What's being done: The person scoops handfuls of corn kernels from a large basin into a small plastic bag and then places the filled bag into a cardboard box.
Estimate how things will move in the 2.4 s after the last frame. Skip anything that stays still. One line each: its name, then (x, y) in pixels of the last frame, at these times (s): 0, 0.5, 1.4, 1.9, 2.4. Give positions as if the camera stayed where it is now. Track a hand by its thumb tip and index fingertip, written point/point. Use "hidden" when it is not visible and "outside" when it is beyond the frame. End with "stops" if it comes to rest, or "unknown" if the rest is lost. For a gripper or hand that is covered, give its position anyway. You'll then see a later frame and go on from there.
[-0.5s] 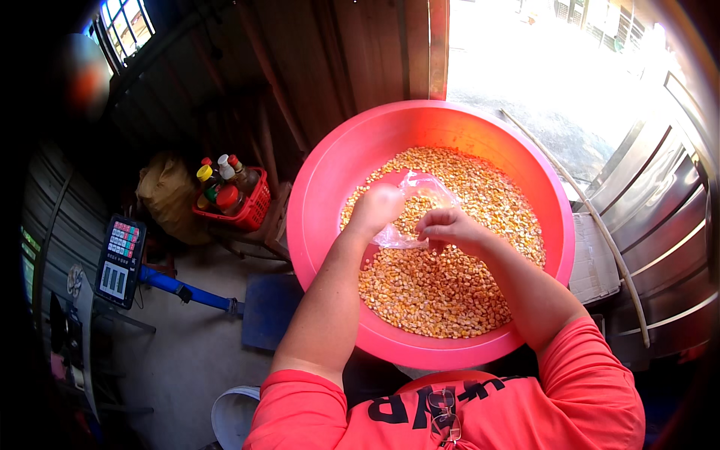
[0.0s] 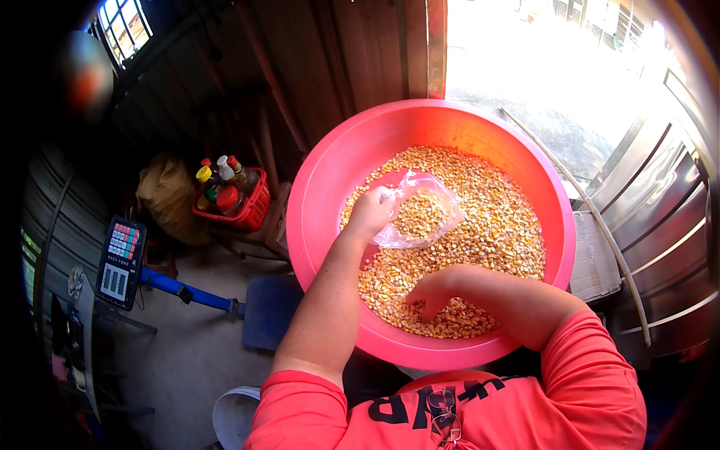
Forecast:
right hand: (427, 318)/(415, 311) (419, 281)/(415, 276) (416, 286)/(407, 276) (424, 320)/(417, 318) (424, 237)/(421, 234)

